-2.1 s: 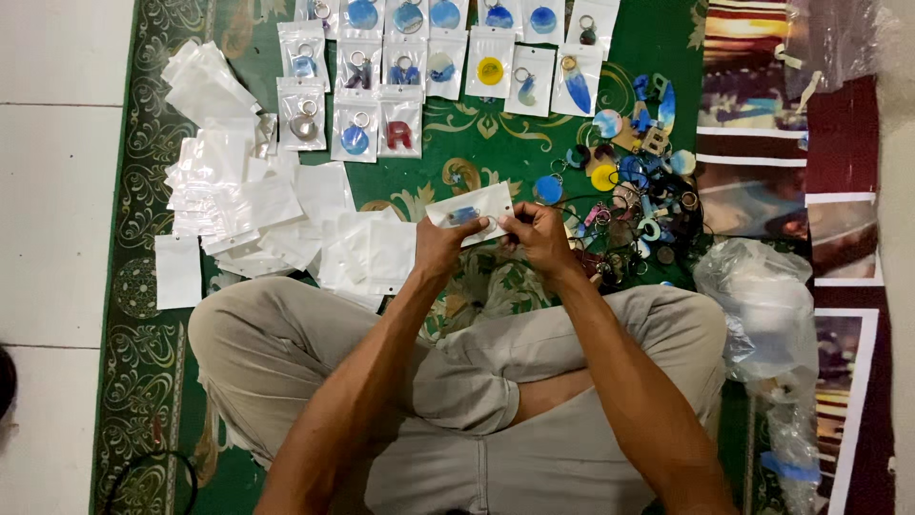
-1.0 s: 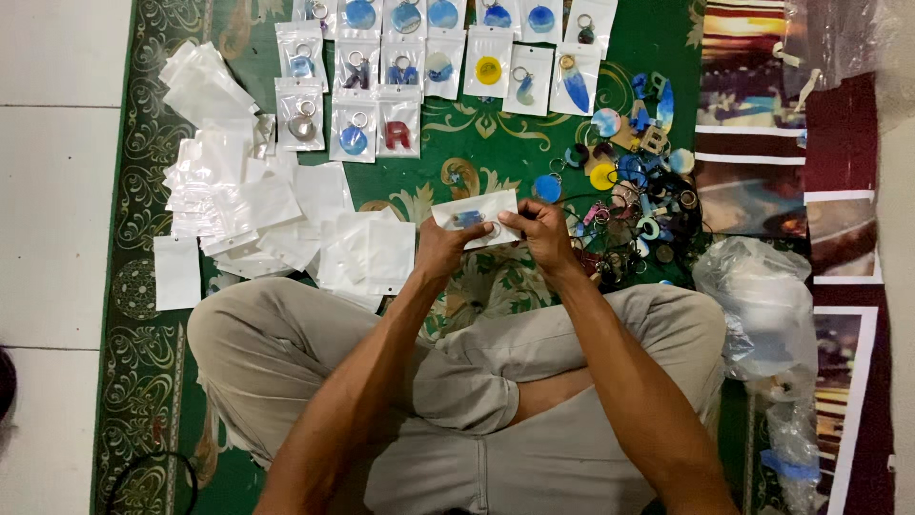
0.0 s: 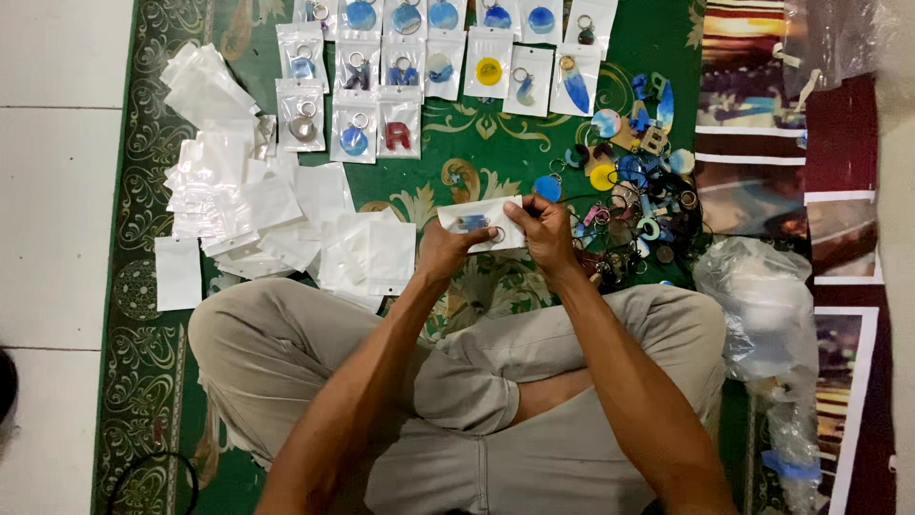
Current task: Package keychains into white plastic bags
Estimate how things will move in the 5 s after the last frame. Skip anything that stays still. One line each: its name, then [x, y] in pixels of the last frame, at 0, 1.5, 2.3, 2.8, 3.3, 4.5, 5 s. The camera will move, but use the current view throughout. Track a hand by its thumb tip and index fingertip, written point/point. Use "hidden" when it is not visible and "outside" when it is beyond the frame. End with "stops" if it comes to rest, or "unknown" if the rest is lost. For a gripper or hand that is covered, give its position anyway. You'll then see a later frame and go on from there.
white bag with blue letter keychain: [482, 225] [473, 205] [483, 226] [476, 215] [482, 208] [458, 126] [440, 126]
left hand: [500, 224]/[463, 216] [474, 203]/[462, 202] [488, 223]/[481, 221] [477, 208]/[471, 206] [478, 214]/[477, 221] [403, 158]/[398, 159] [391, 223]/[374, 191]
right hand: [500, 203]/[510, 218] [508, 198]/[507, 210] [501, 204]/[501, 211] [479, 226]/[492, 229] [492, 211]/[496, 218] [470, 133]/[471, 136] [451, 126]/[457, 130]

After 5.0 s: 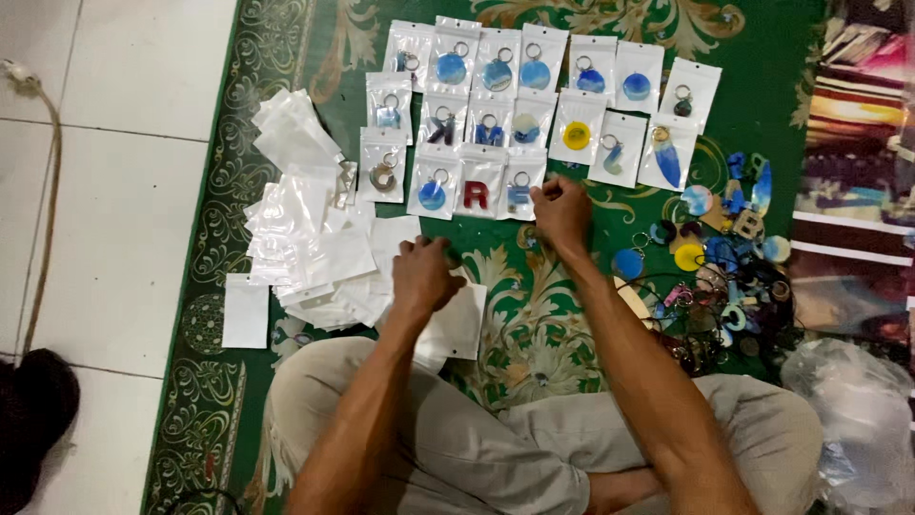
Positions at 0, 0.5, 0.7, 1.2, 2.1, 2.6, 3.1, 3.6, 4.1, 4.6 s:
left hand: [464, 284]/[449, 249] [488, 283]/[468, 245] [491, 280]/[472, 244] [493, 280]/[477, 246] [486, 281]/[467, 244] [475, 287]/[456, 242] [495, 241]/[481, 206] [510, 242]/[479, 199] [494, 230]/[444, 197] [456, 152]/[401, 117]
right hand: [533, 189]/[539, 193] [487, 184]/[503, 150] [471, 191]/[493, 151] [459, 190]/[481, 142] [478, 185]/[512, 147] [482, 214]/[515, 181] [497, 218]/[515, 183] stops

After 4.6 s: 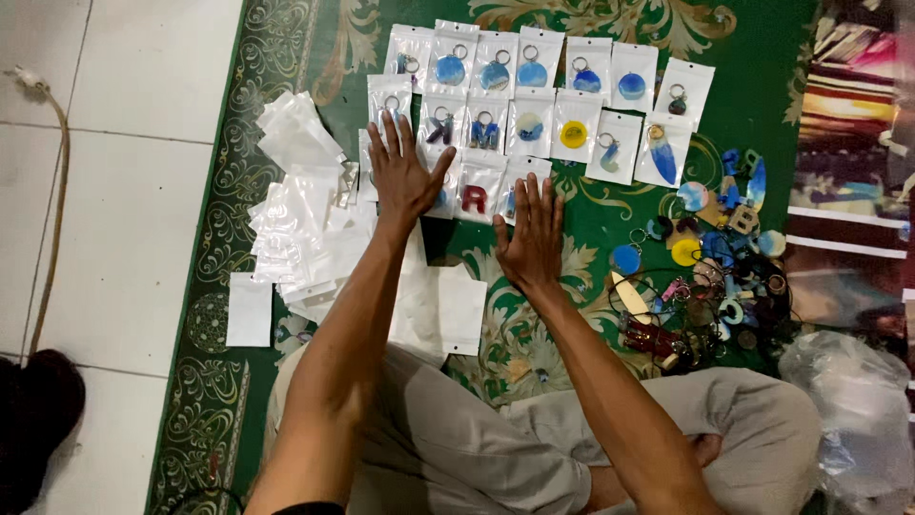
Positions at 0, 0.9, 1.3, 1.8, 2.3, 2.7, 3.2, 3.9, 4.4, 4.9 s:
white plastic zip bag: [459, 315] [459, 315] [459, 315] [468, 320] [567, 280] [609, 290] [572, 328] [588, 298] [589, 288] [597, 299]
left hand: [457, 151]/[403, 118] [464, 165]/[416, 125] [443, 186]/[408, 140] [442, 296]/[463, 263] [511, 274]/[504, 243] [559, 271]/[553, 264] [569, 282]/[566, 289] [570, 289]/[572, 285] [564, 300]/[565, 299] [578, 306]/[584, 275]
right hand: [493, 214]/[518, 180] [493, 213]/[520, 180] [494, 230]/[521, 196] [476, 319]/[479, 283] [571, 279]/[579, 281] [606, 288]/[627, 269] [594, 294]/[584, 289] [575, 310]/[582, 313] [589, 291]/[590, 298] [592, 287]/[590, 284]

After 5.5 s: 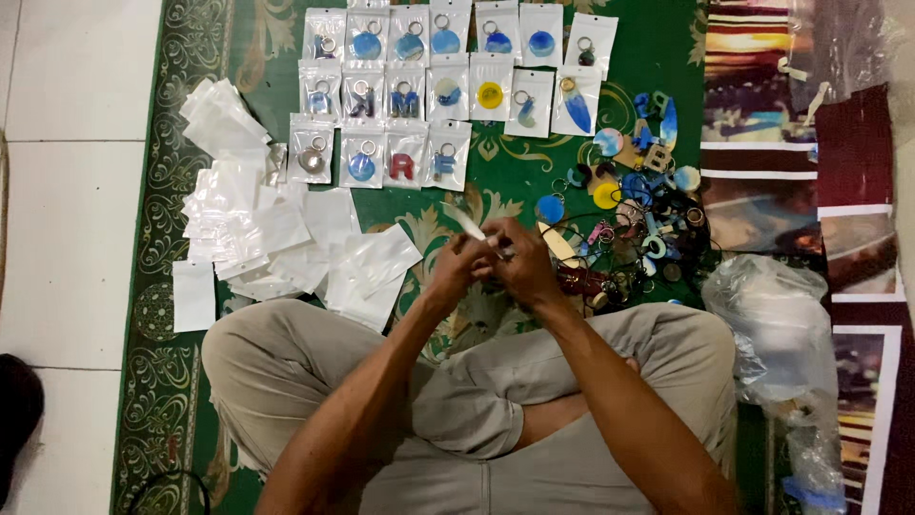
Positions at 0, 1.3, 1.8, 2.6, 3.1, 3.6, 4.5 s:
left hand: [495, 238]/[475, 228] [468, 223]/[442, 215] [498, 241]/[481, 235] [515, 241]/[484, 230] [480, 226]/[459, 228] [478, 224]/[445, 229] [475, 235]/[456, 234]
right hand: [482, 241]/[482, 225] [473, 244]/[469, 235] [480, 244]/[477, 222] [491, 237]/[488, 235] [489, 237]/[484, 231] [486, 241]/[484, 235] [587, 177]/[582, 174]

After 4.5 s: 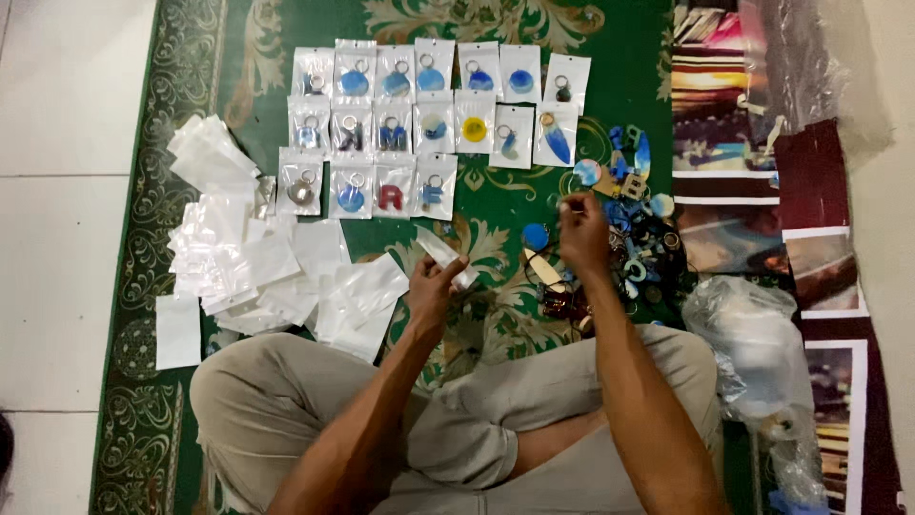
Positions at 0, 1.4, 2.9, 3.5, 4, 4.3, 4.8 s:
dark and blue ring-shaped keychain: [575, 205] [488, 268] [480, 275] stops
left hand: [462, 261]/[443, 260] [480, 263]/[465, 253] [468, 269]/[457, 251] [472, 269]/[464, 252] [472, 276]/[461, 249] stops
right hand: [568, 204]/[563, 202] [504, 267]/[504, 264] [481, 290]/[484, 282] [477, 287]/[490, 256] [493, 271]/[479, 274] [502, 262]/[483, 276] [495, 267]/[485, 273]

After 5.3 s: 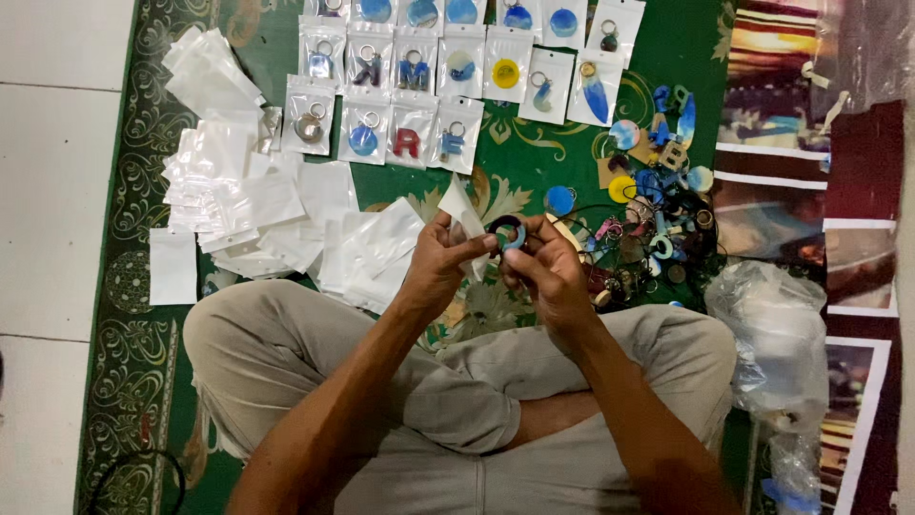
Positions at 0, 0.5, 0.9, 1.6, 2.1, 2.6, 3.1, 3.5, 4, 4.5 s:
white plastic zip bag: [463, 216] [463, 216] [464, 217] [456, 215] [453, 215] [453, 217] [441, 222] [435, 222] [466, 218] [468, 225]
dark and blue ring-shaped keychain: [506, 233] [504, 231] [506, 232] [499, 238] [498, 232] [499, 230] [493, 235] [462, 254] [484, 226] [475, 229]
left hand: [498, 238]/[482, 201] [491, 238]/[480, 208] [493, 237]/[486, 213] [489, 233]/[484, 217] [483, 238]/[479, 221] [483, 237]/[481, 208] [459, 207]/[454, 213] [460, 205]/[448, 220] [483, 219]/[478, 208] [504, 215]/[511, 222]
right hand: [508, 248]/[511, 237] [509, 245]/[510, 238] [525, 239]/[512, 237] [507, 249]/[506, 236] [510, 249]/[516, 218] [505, 247]/[515, 217] [500, 244]/[509, 230] [468, 259]/[470, 255] [490, 234]/[490, 237] [491, 238]/[488, 254]

